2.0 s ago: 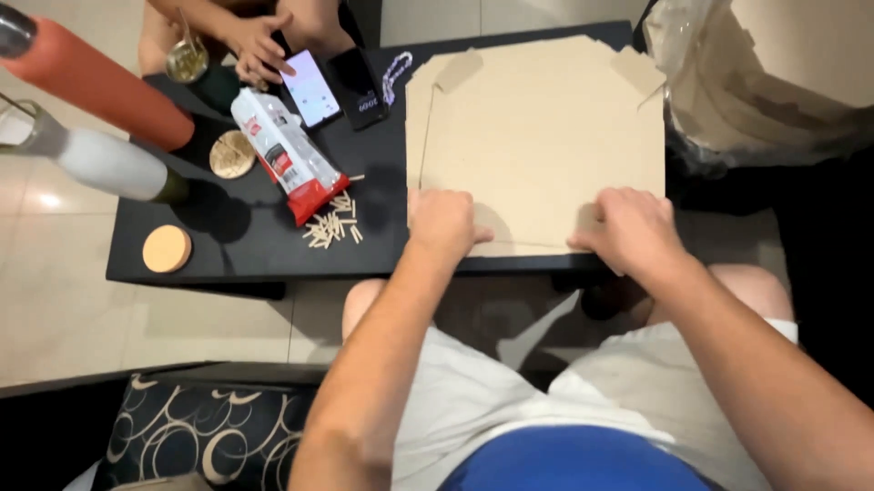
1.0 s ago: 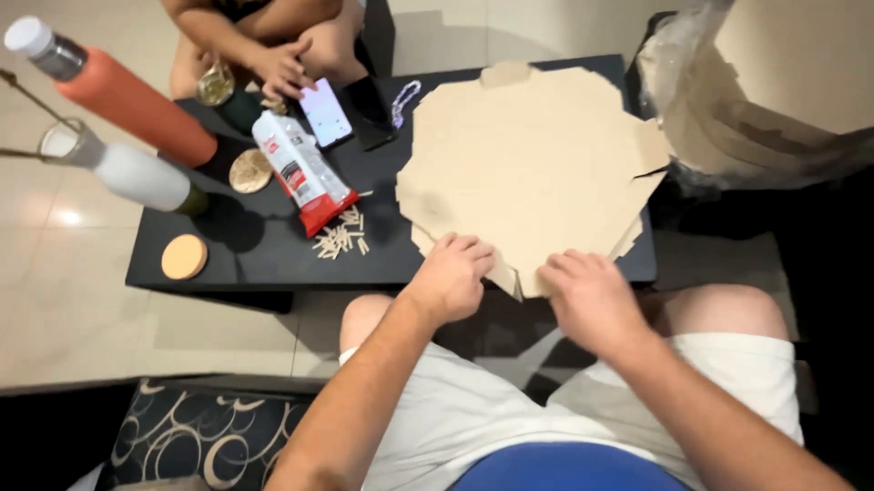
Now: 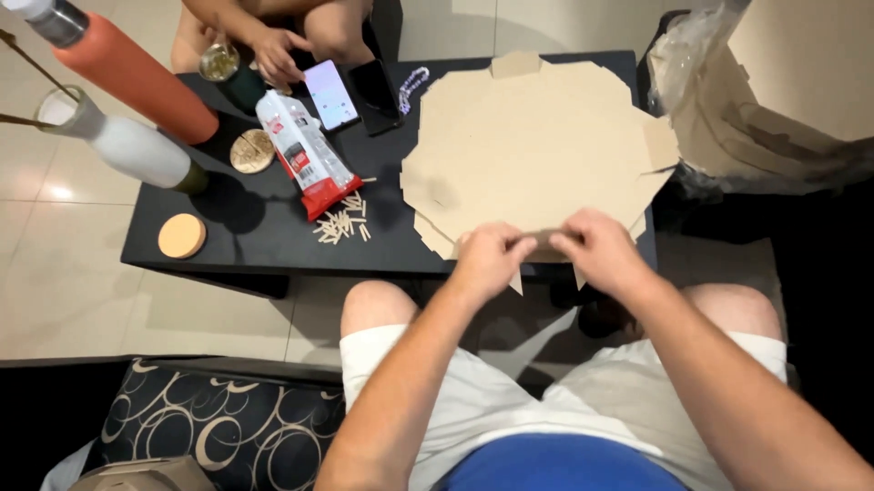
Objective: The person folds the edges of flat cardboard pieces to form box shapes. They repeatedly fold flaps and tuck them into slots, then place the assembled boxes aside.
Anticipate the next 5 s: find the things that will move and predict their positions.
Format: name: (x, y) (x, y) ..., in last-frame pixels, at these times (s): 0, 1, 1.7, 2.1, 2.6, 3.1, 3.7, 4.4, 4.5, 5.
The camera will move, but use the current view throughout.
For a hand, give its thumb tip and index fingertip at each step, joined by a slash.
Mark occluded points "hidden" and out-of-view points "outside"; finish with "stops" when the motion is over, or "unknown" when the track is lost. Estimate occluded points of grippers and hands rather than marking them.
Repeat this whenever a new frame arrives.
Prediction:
octagonal cardboard box base: (535, 157) (530, 162) (537, 155) (543, 151) (545, 149) (559, 151) (553, 143) (496, 169) (500, 164) (523, 165)
left hand: (534, 245)/(528, 245) (520, 255)/(513, 247) (521, 258)/(522, 233) (511, 282)/(528, 248) (540, 250)/(538, 248) (545, 251)/(545, 248) (534, 248)/(525, 234) (402, 246)/(424, 226) (420, 254)/(441, 237) (493, 244)/(491, 245)
right hand: (552, 241)/(562, 239) (555, 277)/(559, 285) (581, 244)/(589, 241) (580, 239)/(585, 238) (573, 241)/(580, 238) (575, 230)/(582, 231) (559, 235)/(565, 234) (509, 271)/(493, 251) (525, 257)/(516, 258) (557, 281)/(550, 268)

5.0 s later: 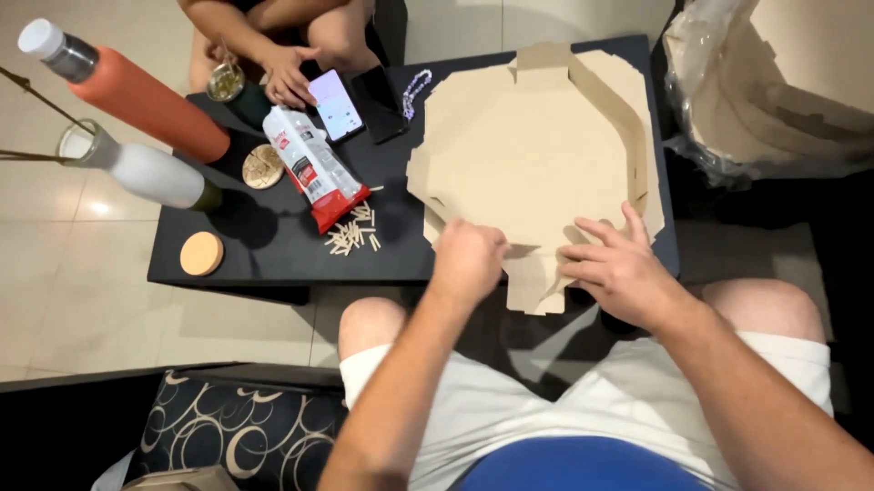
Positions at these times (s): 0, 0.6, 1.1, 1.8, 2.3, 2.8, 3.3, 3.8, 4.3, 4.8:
octagonal cardboard box base: (530, 166) (529, 156) (527, 153) (524, 148) (520, 151) (555, 161) (565, 172) (547, 164) (549, 159) (554, 149)
left hand: (504, 248)/(502, 250) (540, 275)/(530, 240) (547, 255)/(539, 257) (551, 251)/(548, 245) (547, 266)/(535, 240) (404, 218)/(421, 197) (518, 241)/(518, 244) (531, 244)/(530, 247) (564, 241)/(555, 236) (565, 238)/(564, 244)
right hand: (570, 285)/(562, 272) (580, 250)/(584, 248) (578, 243)/(583, 243) (577, 235)/(584, 233) (574, 231)/(581, 230) (572, 272)/(544, 219) (593, 276)/(584, 267) (594, 248)/(597, 244) (600, 240)/(603, 237) (592, 228)/(600, 230)

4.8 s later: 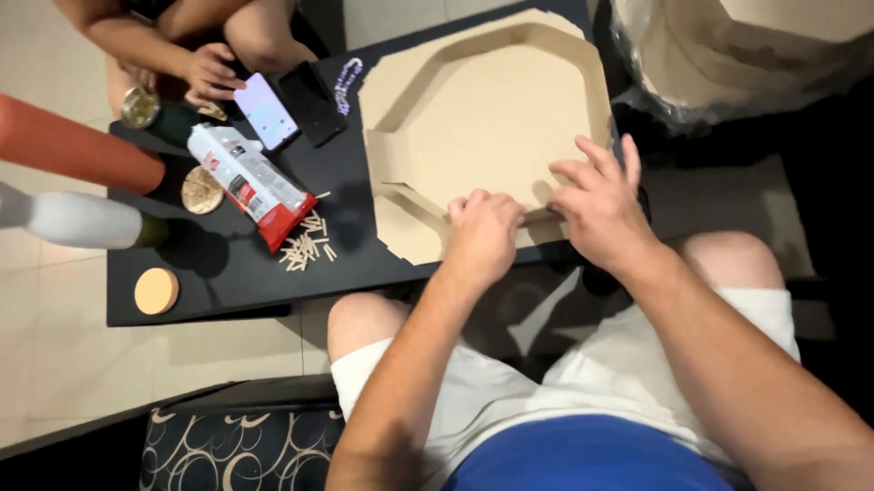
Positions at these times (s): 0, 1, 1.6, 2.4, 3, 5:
octagonal cardboard box base: (494, 125) (478, 110) (507, 127) (501, 139) (485, 136) (459, 125)
left hand: (521, 217)/(522, 223) (494, 232)/(456, 198) (432, 197)/(439, 196) (489, 232)/(479, 229) (465, 229)/(473, 215) (492, 208)/(483, 207)
right hand: (545, 204)/(554, 205) (557, 168)/(563, 178) (515, 222)/(508, 231) (555, 228)/(550, 227) (540, 212)/(544, 205) unknown

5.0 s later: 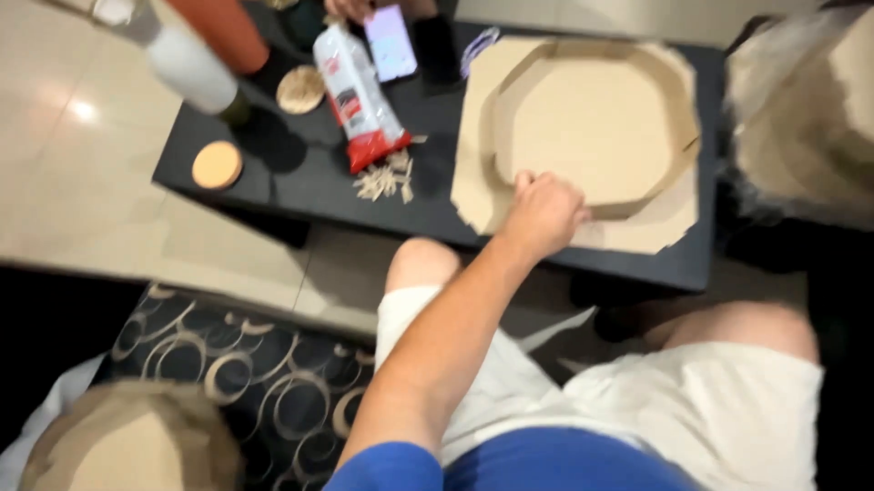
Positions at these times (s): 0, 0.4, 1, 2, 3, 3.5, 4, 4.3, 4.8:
octagonal cardboard box base: (590, 125) (558, 126) (487, 110) (565, 58) (817, 61) (644, 177) (529, 255) (529, 255) hidden
octagonal cardboard box lid: (130, 447) (130, 447) (130, 447) (130, 447) (130, 447) (130, 447) (147, 436) (383, 146) (652, 119)
left hand: (586, 213)/(576, 210) (577, 201)/(571, 204) (570, 184)/(568, 194) (576, 177)/(582, 189) (482, 228)/(446, 164) (370, 405)/(348, 381) outside (338, 458)/(215, 385) (538, 149)/(526, 161)

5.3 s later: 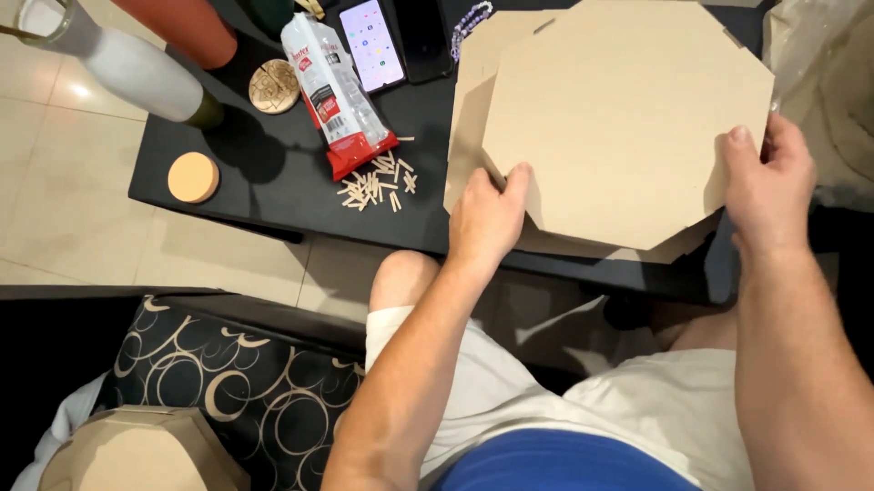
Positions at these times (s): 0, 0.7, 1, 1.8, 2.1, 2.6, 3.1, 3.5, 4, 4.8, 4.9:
octagonal cardboard box base: hidden (502, 99) (540, 206) (708, 384) (707, 426) (687, 437) hidden hidden hidden hidden hidden
octagonal cardboard box lid: (628, 123) (615, 111) (624, 103) (805, 374) (763, 385) (746, 369) (635, 325) (558, 260) (541, 183) hidden hidden
flat die-cut cardboard sheet: (471, 95) (471, 95) (471, 95) (471, 95) (471, 95) (471, 95) (471, 95) (471, 95) (471, 95) (599, 131) (592, 133)
left hand: (522, 166)/(504, 194) (517, 100)/(502, 124) (521, 100)/(494, 112) outside outside outside (536, 388)/(499, 312) (409, 303)/(436, 262) (401, 243)/(446, 219) (654, 308)/(649, 257) (676, 324)/(662, 230)
right hand: (738, 131)/(750, 109) (726, 72)/(724, 74) (729, 69)/(730, 73) outside/(852, 259) outside/(774, 287) outside/(774, 279) (820, 293)/(795, 277) (730, 394)/(810, 271) (636, 348)/(683, 288) (798, 181)/(826, 167) (690, 200)/(699, 170)

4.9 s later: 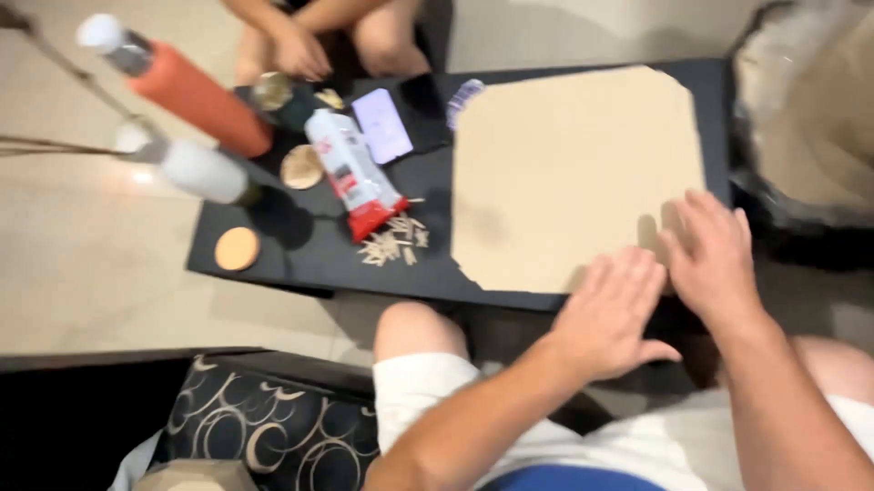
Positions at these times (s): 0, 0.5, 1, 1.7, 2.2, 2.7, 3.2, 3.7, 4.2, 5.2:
flat die-cut cardboard sheet: (576, 180) (604, 180) (587, 175) (585, 192) (588, 200) (587, 203) (579, 202) (586, 195) (609, 189) (577, 212)
left hand: (671, 349)/(645, 261) (553, 305)/(512, 237) (568, 288)/(552, 231) (471, 225)/(460, 222) (483, 243)/(461, 222) (471, 238)/(474, 237) (479, 221)/(475, 206) (562, 286)/(561, 265) (647, 282)/(619, 235) (567, 300)/(538, 283)
right hand: (675, 231)/(679, 203) (645, 258)/(658, 216) (600, 302)/(616, 229) (702, 241)/(716, 218) (613, 287)/(656, 234) (610, 304)/(654, 234) (594, 324)/(617, 244) (583, 272)/(588, 268) (658, 263)/(665, 239) (614, 279)/(618, 259)

